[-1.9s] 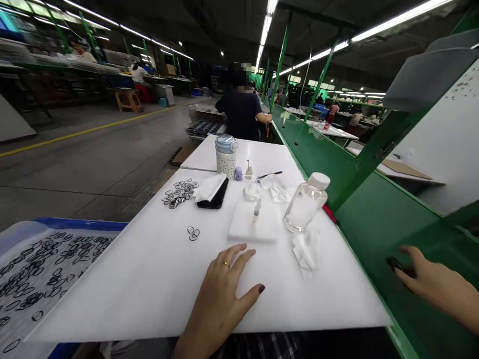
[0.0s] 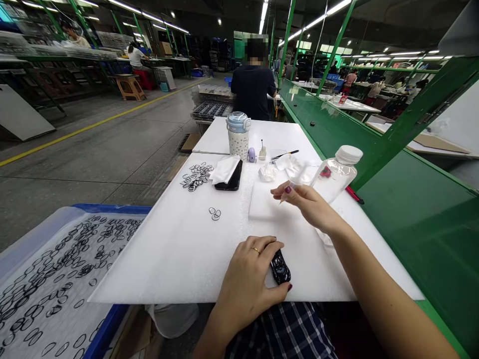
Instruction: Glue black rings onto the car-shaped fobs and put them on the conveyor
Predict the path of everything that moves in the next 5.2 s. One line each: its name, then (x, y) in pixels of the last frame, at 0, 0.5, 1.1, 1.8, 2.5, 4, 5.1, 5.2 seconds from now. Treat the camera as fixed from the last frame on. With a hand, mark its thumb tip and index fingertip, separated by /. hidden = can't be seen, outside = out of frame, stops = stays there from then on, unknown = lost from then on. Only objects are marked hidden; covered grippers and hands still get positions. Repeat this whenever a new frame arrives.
clear syringe with orange tip: (287, 189) (301, 194) (306, 200) (304, 200) (338, 187) (276, 183) (315, 220) (342, 228)
left hand: (285, 285)/(286, 248) (284, 285)/(287, 249) (282, 282)/(283, 249) (283, 281)/(283, 251) (287, 275)/(284, 248) (285, 279)/(284, 250) (291, 272)/(286, 246) (292, 271)/(288, 247)
right hand: (284, 185)/(275, 195) (287, 203)/(283, 209) (301, 201)/(288, 210) (304, 196)/(288, 199) (321, 194)/(313, 187) (261, 201)/(264, 210) (307, 215)/(293, 231) (371, 218)/(322, 252)

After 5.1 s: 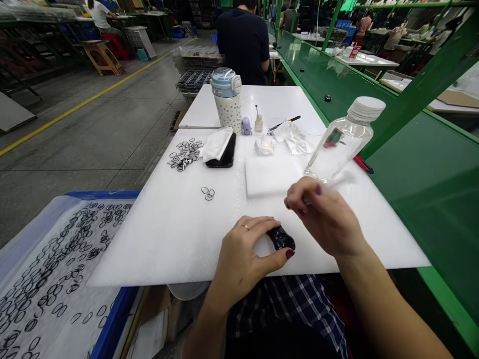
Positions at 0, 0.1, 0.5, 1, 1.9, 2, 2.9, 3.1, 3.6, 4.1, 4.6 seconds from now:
clear syringe with orange tip: (318, 193) (354, 201) (346, 214) (344, 214) (381, 200) (392, 136) (291, 190) (291, 190) (291, 185) (300, 174) (345, 190)
right hand: (308, 189)/(292, 208) (402, 186)/(328, 232) (411, 191)/(337, 238) (403, 192)/(333, 238) (447, 154)/(345, 221) (409, 108)/(337, 168) (312, 240)/(305, 240) (382, 226)/(371, 227) (293, 199)/(278, 183) (283, 174)/(280, 182) (340, 164)/(327, 199)

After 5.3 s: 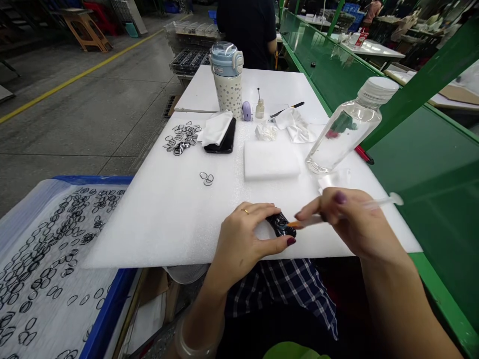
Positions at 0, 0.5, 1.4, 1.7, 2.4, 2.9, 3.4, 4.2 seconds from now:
clear syringe with orange tip: (341, 212) (383, 145) (289, 143) (291, 132) (269, 143) stops
crumpled white tissue: (335, 183) (335, 183) (335, 183) (335, 183) (335, 183) (342, 188) (401, 173) hidden
left hand: (295, 240)/(284, 210) (292, 245)/(284, 213) (284, 247)/(285, 215) (284, 247)/(285, 215) (279, 244)/(283, 214) (282, 225)/(268, 192) (268, 203)/(256, 184) (279, 207)/(270, 186)
right hand: (336, 193)/(335, 228) (367, 110)/(345, 147) (275, 156)/(272, 166) (271, 144)/(267, 155) (270, 165)/(274, 160) (354, 169)/(350, 175) (459, 154)/(423, 165) unknown

